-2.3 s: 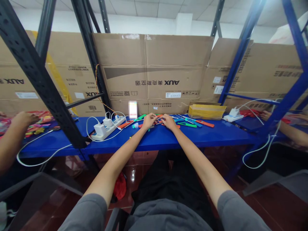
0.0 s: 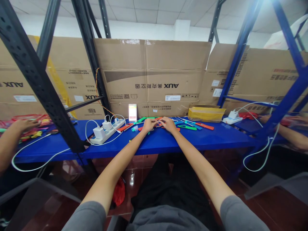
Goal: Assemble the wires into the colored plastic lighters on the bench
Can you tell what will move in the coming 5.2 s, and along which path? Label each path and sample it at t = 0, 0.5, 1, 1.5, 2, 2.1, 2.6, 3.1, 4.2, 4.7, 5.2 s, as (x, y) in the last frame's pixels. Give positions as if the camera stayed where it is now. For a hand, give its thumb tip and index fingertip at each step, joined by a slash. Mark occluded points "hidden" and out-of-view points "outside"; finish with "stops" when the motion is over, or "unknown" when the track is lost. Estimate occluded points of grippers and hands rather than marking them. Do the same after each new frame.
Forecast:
left hand: (158, 122)/(158, 124) (158, 121)/(158, 123) (158, 121)/(158, 122) (157, 123)/(158, 122) (152, 124)/(154, 124) (150, 124)/(153, 123) (155, 124)/(155, 123) (154, 121)/(156, 121) stops
right hand: (160, 122)/(158, 122) (160, 122)/(158, 122) (160, 122)/(158, 122) (164, 120)/(163, 121) (168, 118)/(166, 119) (168, 118)/(167, 119) (162, 120)/(161, 120) (162, 121)/(162, 121) (160, 121)/(159, 122) (161, 122)/(158, 122) (161, 122)/(159, 119)

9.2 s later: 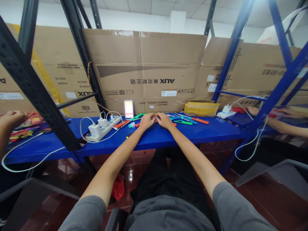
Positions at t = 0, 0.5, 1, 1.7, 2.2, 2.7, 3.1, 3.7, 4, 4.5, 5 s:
left hand: (154, 118)/(155, 118) (154, 117)/(154, 119) (153, 118)/(152, 118) (151, 117)/(152, 118) (155, 119)/(157, 119) (156, 117)/(157, 118) (158, 118)/(159, 117) (157, 118)/(159, 118) (155, 116)/(156, 116) (152, 114)/(152, 112) (153, 116)/(154, 117)

